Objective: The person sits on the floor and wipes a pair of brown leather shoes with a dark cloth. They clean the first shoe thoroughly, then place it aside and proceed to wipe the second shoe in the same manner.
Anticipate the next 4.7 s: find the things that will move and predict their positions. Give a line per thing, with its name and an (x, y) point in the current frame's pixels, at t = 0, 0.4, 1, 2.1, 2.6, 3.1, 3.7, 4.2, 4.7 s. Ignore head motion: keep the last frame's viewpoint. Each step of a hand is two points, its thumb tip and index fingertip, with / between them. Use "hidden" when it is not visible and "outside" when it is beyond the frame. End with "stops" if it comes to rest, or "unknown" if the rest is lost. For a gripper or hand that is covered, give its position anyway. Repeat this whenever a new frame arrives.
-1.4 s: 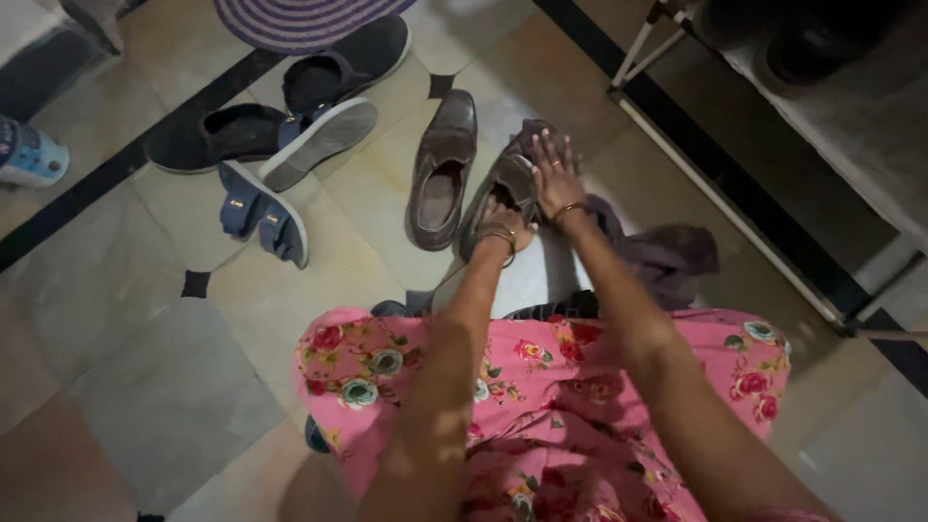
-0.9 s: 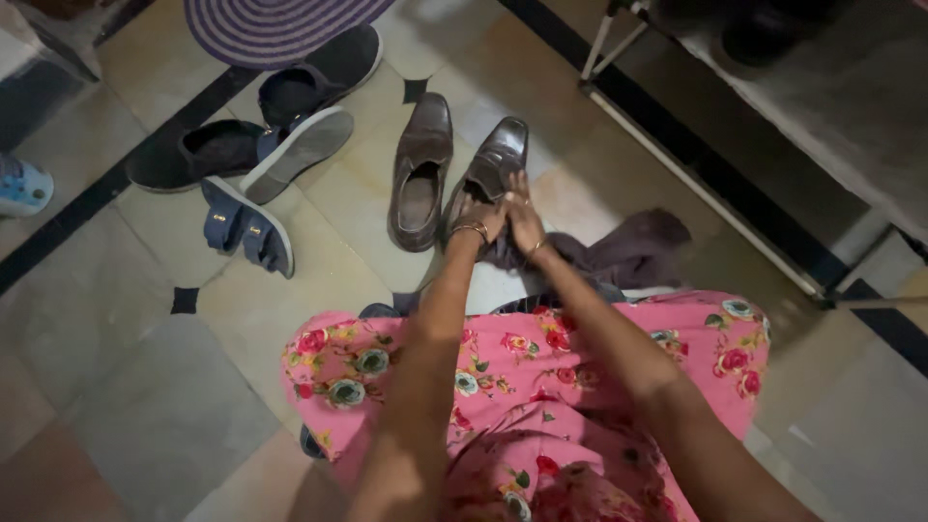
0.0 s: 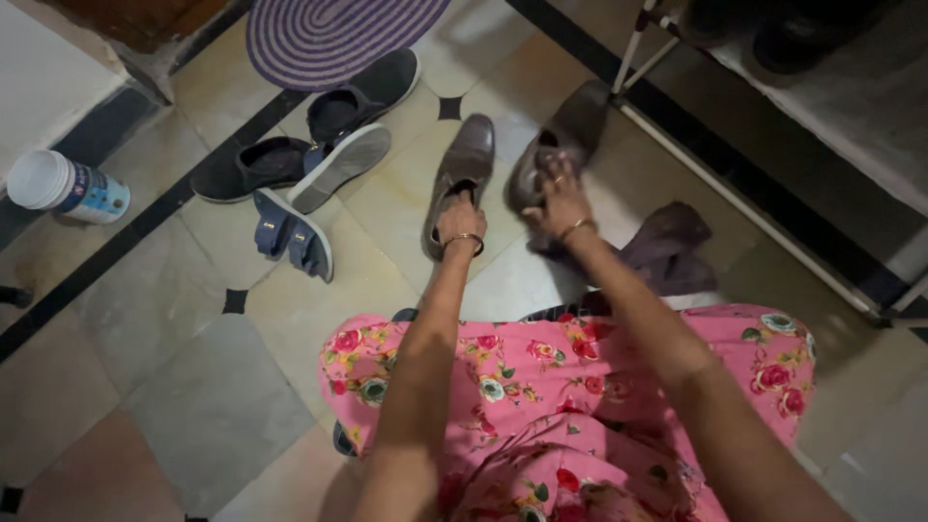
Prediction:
brown leather shoe: (563, 142) (542, 142) stops
brown leather shoe: (461, 180) (479, 207) (478, 213) (483, 211) (484, 216) (479, 215) (472, 215) (468, 202) (464, 202)
dark cloth: (641, 258) (624, 243) (607, 245) (608, 252) (609, 257) (613, 258) (609, 261) (604, 256) (603, 256)
left hand: (478, 208)/(464, 196) (508, 238)/(498, 216) (520, 236)/(512, 223) (524, 231)/(517, 223) (524, 232)/(516, 226) (509, 222)/(509, 216) (512, 218)/(505, 204) (483, 203)/(497, 195) (478, 207)/(490, 196)
right hand: (527, 215)/(540, 172) (556, 173)/(555, 123) (465, 197)/(476, 173) (464, 218)/(467, 196) (459, 187)/(468, 165) (489, 188)/(481, 187) (468, 173)/(467, 161) (479, 206)/(481, 180) (466, 179)/(470, 158)

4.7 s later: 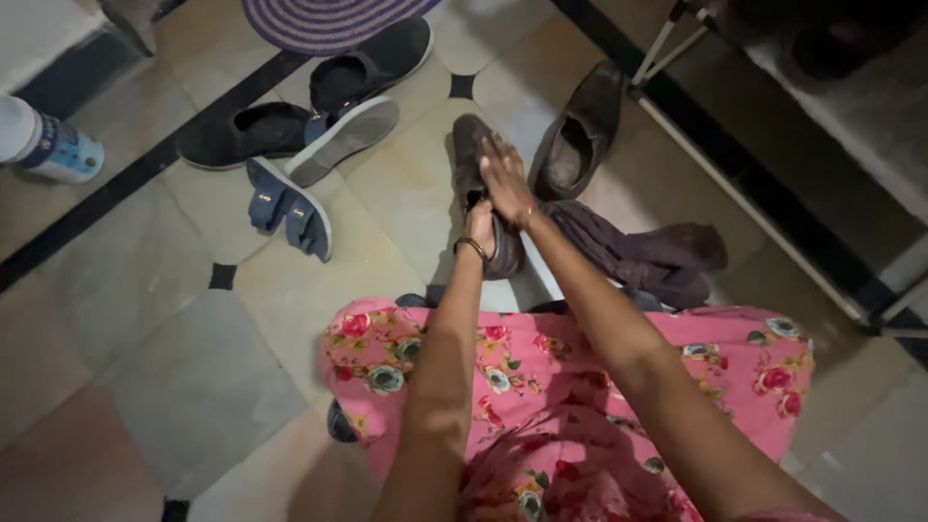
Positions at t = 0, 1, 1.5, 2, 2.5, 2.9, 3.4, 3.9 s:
brown leather shoe: (480, 188) (476, 163) (472, 170) stops
left hand: (495, 194)/(507, 182) (465, 159)/(478, 174) (462, 168)/(474, 165) (454, 172)/(468, 181) (456, 167)/(479, 173) (458, 168)/(472, 178) (462, 171)/(464, 184) (463, 174)/(481, 179)
right hand: (485, 165)/(490, 142) (473, 219)/(483, 182) (469, 201)/(474, 169) (478, 282)/(487, 239) (471, 218)/(486, 183) (481, 231)/(491, 198) (480, 284)/(495, 242) (476, 209)/(480, 174)

